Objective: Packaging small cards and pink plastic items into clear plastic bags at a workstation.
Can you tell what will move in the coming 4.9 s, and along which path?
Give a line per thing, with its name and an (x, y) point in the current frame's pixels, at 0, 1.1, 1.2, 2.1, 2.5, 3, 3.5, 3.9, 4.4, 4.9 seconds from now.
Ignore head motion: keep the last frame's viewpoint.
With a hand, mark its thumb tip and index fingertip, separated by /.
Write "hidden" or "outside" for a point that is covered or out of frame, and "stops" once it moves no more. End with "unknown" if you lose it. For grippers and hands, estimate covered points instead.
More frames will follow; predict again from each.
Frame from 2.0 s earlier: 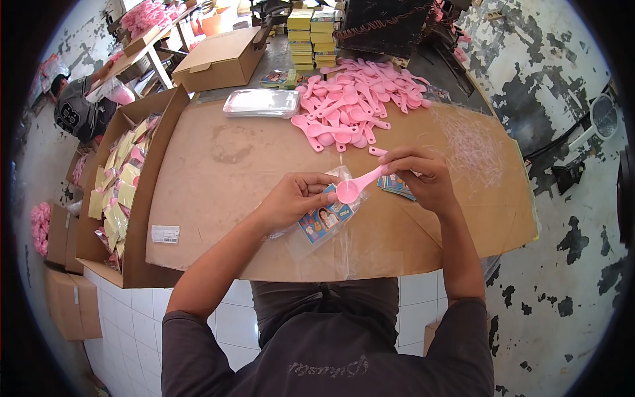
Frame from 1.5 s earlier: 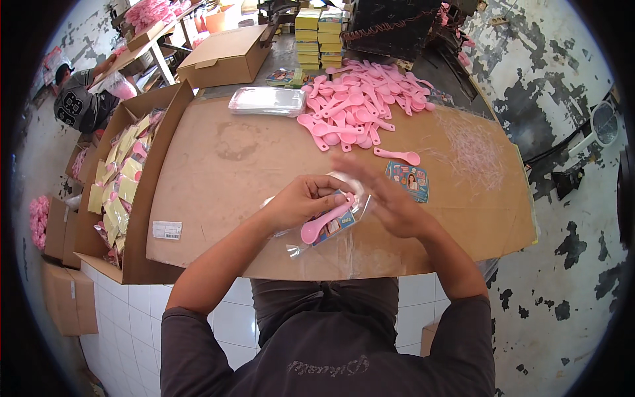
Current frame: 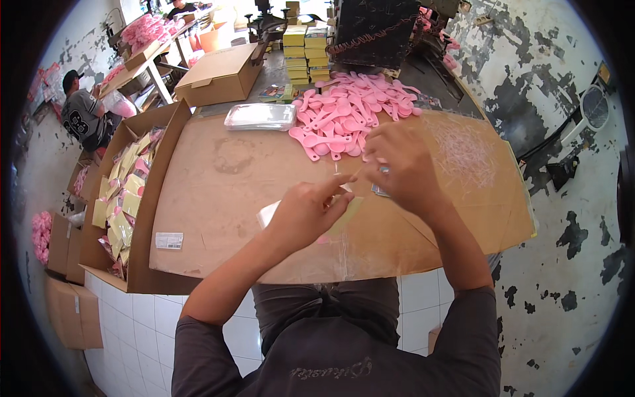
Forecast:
clear plastic bag with picture card: (335, 220) (339, 198) (339, 200) (341, 204) (337, 202) hidden hidden hidden hidden hidden
blue picture card with yellow back: hidden hidden hidden hidden hidden (396, 184) (375, 193) (351, 212) (365, 183) (358, 171)
left hand: (346, 198)/(346, 177) (325, 177)/(329, 167) (326, 181)/(330, 172) (325, 186)/(332, 179) (323, 188)/(326, 171) (218, 169)/(225, 152) (323, 193)/(315, 188) (310, 181)/(309, 179) (322, 183)/(316, 158) (333, 197)/(325, 158)
right hand: (372, 165)/(373, 155) (348, 183)/(342, 172) (350, 181)/(344, 174) (355, 187)/(347, 178) (355, 200)/(343, 174) (404, 185)/(404, 170) (386, 190)/(385, 182) (355, 209)/(349, 200) (368, 181)/(365, 173) (362, 173)/(355, 158)

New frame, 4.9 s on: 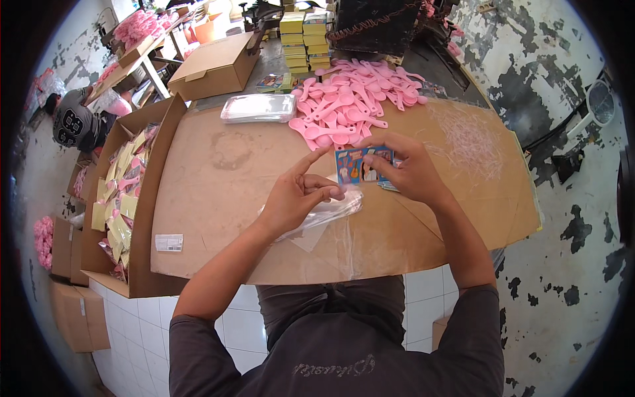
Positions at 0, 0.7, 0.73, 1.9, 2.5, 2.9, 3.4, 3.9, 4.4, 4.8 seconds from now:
pink plastic spoon: hidden hidden hidden (370, 159) (353, 167) (322, 215) (361, 168) (352, 191) (345, 210) (340, 222)
blue picture card with yellow back: (363, 165) (339, 176) (339, 177) (337, 200) (329, 215) (328, 220) (345, 217) (367, 212) (355, 203) (339, 191)
clear plastic bag: (319, 210) (317, 208) (318, 209) (329, 212) (325, 219) (323, 217) (350, 177) (366, 210) (355, 203) (339, 192)
left hand: (337, 192)/(327, 150) (333, 188)/(323, 150) (332, 186)/(323, 150) (339, 193)/(341, 181) (337, 190)/(339, 177) (338, 188)/(343, 173) (350, 198)/(349, 151) (356, 176)/(359, 164) (346, 177)/(347, 168) (325, 156)/(330, 150)
right hand: (367, 167)/(359, 151) (359, 176)/(354, 164) (360, 177)/(356, 165) (375, 143)/(373, 128) (365, 158)/(370, 133) (360, 172)/(352, 156) (375, 150)/(374, 144) (376, 154)/(376, 146) (413, 143)/(412, 142) (484, 141)/(485, 120)

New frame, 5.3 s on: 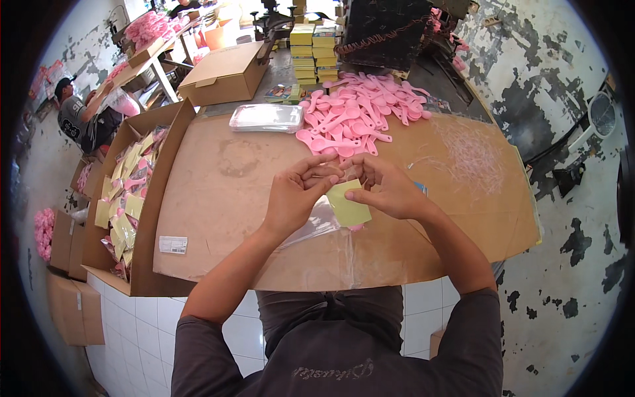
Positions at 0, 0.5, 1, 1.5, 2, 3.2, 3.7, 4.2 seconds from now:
pink plastic spoon: (354, 224) (351, 225) (348, 230) (349, 230) (343, 232) hidden hidden hidden
blue picture card with yellow back: hidden hidden hidden hidden hidden (356, 214) (355, 206) (370, 179)
left hand: (334, 176)/(334, 158) (325, 170)/(326, 155) (333, 183)/(338, 176) (333, 186)/(339, 177) (327, 204)/(330, 189) (326, 194)/(323, 191) (313, 180)/(313, 180) (326, 187)/(328, 177)
right hand: (350, 195)/(344, 171) (353, 192)/(346, 179) (362, 181)/(357, 177) (367, 186)/(359, 182) (361, 211)/(350, 184) (365, 208)/(359, 200) (365, 206)/(362, 196) (375, 179)/(373, 165)

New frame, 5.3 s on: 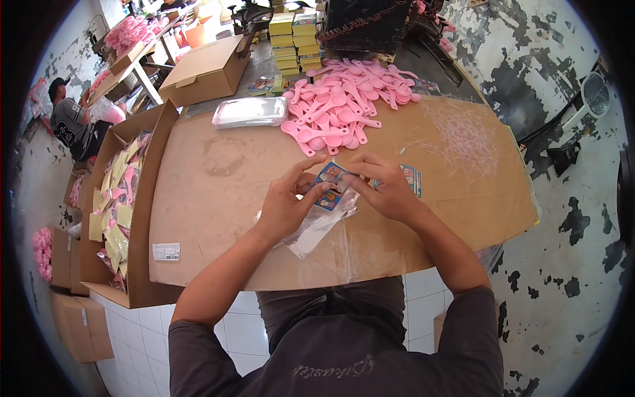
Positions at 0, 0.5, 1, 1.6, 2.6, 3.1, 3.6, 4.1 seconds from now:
blue picture card with yellow back: (332, 186) (331, 177) (319, 198) (316, 201) (324, 215) (322, 224) (335, 219) (351, 214)
clear plastic bag: (319, 217) (318, 216) (312, 208) (311, 210) (319, 219) (318, 221) (331, 182) (351, 209)
pink plastic spoon: hidden hidden hidden (355, 158) (342, 181) (324, 215) (339, 162) hidden
left hand: (326, 186)/(323, 157) (323, 179)/(322, 159) (322, 179)/(323, 165) (323, 182)/(324, 166) (330, 190)/(333, 177) (331, 192)/(342, 188) (325, 194)/(337, 159) (349, 181)/(351, 157)
right hand: (349, 180)/(346, 165) (346, 167)/(345, 154) (372, 124)/(372, 114) (376, 152)/(368, 142) (360, 172)/(342, 153) (348, 191)/(328, 175) (358, 159)/(358, 145) (371, 154)/(375, 145)

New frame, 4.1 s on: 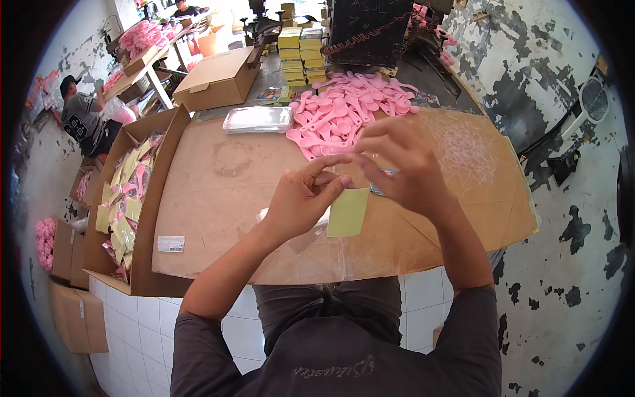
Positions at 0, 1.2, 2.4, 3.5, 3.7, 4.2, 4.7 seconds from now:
blue picture card with yellow back: (347, 212) (333, 199) (341, 205) (333, 206) (201, 164) hidden hidden
clear plastic bag: (347, 208) (334, 198) (341, 205) (333, 208) (204, 168) hidden hidden
pink plastic spoon: hidden hidden (339, 229) (333, 237) (221, 184) hidden hidden
blue picture card with yellow back: (392, 185) (392, 185) (392, 185) (392, 185) (392, 185) (392, 181) (365, 192)
left hand: (346, 182)/(349, 161) (325, 173)/(329, 162) (319, 176)/(330, 178) (314, 208)/(317, 188) (203, 183)/(214, 166) (322, 195)/(315, 181) (322, 190)/(321, 184)
right hand: (366, 156)/(368, 147) (355, 181)/(348, 167) (360, 182)/(352, 177) (364, 196)/(354, 168) (396, 181)/(394, 163) (402, 181)/(402, 168) (379, 185)/(377, 178)

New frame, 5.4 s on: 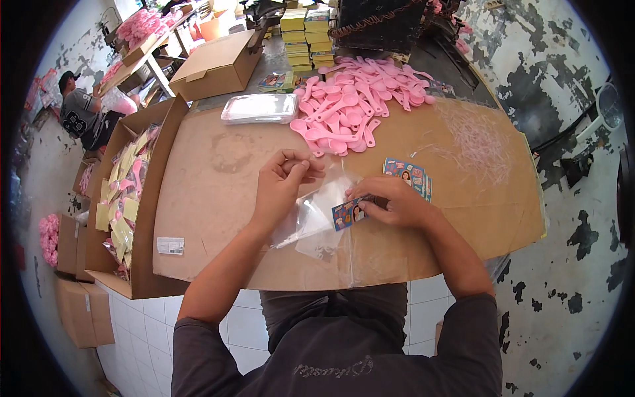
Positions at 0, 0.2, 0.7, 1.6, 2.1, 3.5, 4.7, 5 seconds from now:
blue picture card with yellow back: (352, 211) (369, 177) (366, 183) (340, 191) (327, 198) (331, 206) (346, 217) (351, 220)
clear plastic bag: (303, 208) (303, 204) (318, 212) (325, 218) (327, 202) (328, 210) (334, 196) (347, 225)
left hand: (307, 162)/(311, 157) (317, 167)/(319, 157) (339, 192)/(340, 174) (342, 193)/(339, 165) (338, 186)/(333, 160) (339, 195)/(341, 174) (350, 197)/(346, 149) (362, 192)/(363, 162)
right hand: (365, 207)/(355, 198) (375, 180)/(372, 169) (378, 175)/(373, 161) (365, 181)/(360, 166) (354, 138)/(350, 128) (387, 148)/(389, 139) (375, 154)/(373, 147) (370, 159)/(370, 148)

